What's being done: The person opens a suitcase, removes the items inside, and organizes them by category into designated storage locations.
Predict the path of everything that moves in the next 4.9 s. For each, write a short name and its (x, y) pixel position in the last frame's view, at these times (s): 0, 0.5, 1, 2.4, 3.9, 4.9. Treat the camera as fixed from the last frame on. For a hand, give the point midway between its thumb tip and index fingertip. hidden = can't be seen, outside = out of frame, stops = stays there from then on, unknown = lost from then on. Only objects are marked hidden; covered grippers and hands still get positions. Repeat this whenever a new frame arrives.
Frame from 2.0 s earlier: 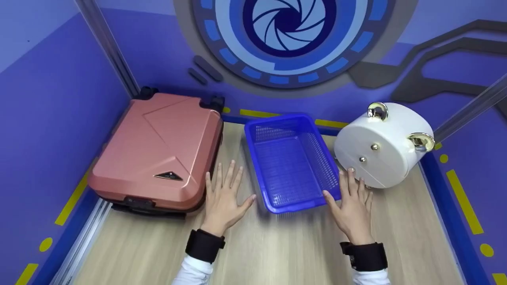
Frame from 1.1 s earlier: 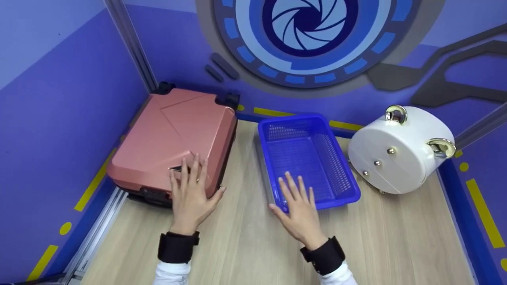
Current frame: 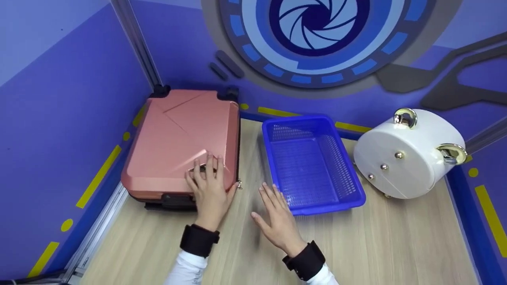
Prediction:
pink hard-shell suitcase: (184, 147) (186, 148) (186, 148) (191, 153) (194, 155) (198, 158)
left hand: (233, 172) (239, 176) (233, 178) (238, 186) (245, 184) (256, 177)
right hand: (260, 203) (255, 199) (251, 190) (257, 201) (256, 210) (262, 208)

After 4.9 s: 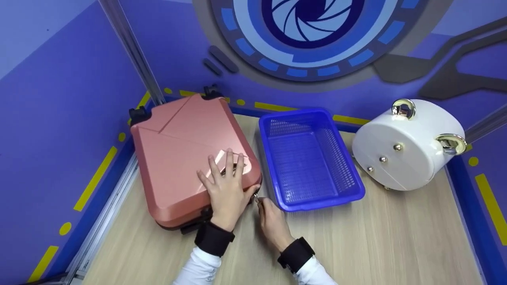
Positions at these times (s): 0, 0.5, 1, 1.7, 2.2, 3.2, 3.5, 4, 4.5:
left hand: (253, 174) (229, 182) (218, 185) (219, 185) (224, 181) (235, 173) (239, 170) (234, 184) (223, 195)

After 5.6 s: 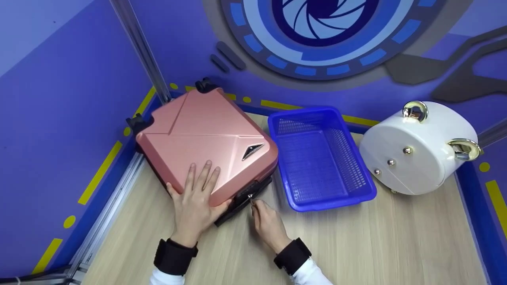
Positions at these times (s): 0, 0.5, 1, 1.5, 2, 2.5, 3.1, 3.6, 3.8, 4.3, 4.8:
pink hard-shell suitcase: (207, 148) (207, 146) (206, 143) (207, 142) (206, 143) (207, 141) stops
left hand: (228, 189) (233, 183) (238, 177) (242, 173) (236, 185) (238, 182) (246, 175) (253, 168) (255, 168) (256, 167) (253, 170)

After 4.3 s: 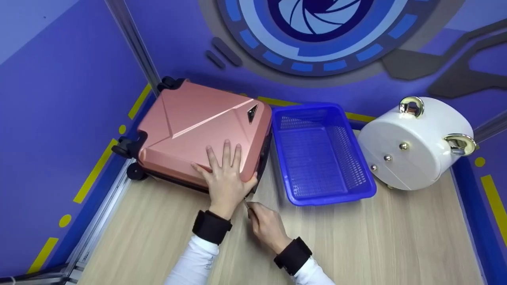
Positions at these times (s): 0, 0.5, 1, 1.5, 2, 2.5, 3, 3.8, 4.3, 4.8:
pink hard-shell suitcase: (206, 135) (206, 136) (205, 137) (206, 137) (205, 137) (205, 136) (205, 136) (205, 136) (204, 137) (207, 147)
left hand: (253, 164) (250, 167) (235, 187) (239, 205) (241, 207) (238, 208) (236, 209) (194, 202) (205, 207) (237, 210)
right hand: (251, 210) (249, 208) (259, 175) (239, 175) (238, 177) (236, 179) (236, 180) (236, 181) (244, 177) (266, 165)

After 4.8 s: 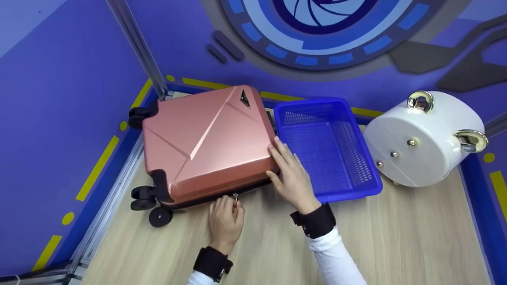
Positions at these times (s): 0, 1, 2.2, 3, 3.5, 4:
left hand: (240, 208) (220, 213) (188, 217) (185, 218) (182, 218) (173, 216)
right hand: (269, 162) (251, 169) (253, 165) (241, 184) (245, 176) (246, 173)

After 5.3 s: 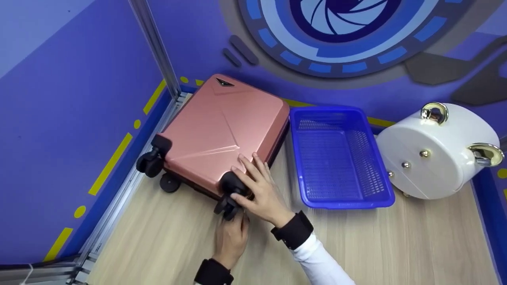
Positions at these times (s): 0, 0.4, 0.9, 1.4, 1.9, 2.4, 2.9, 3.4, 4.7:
pink hard-shell suitcase: (223, 136) (223, 136) (225, 136) (224, 136) (224, 136) (222, 138) (217, 143) stops
left hand: (248, 216) (246, 216) (237, 218) (224, 214) (204, 206) (206, 209) (228, 217) (226, 218) (195, 218)
right hand: (236, 184) (237, 182) (239, 182) (239, 182) (239, 182) (242, 181) (257, 176) stops

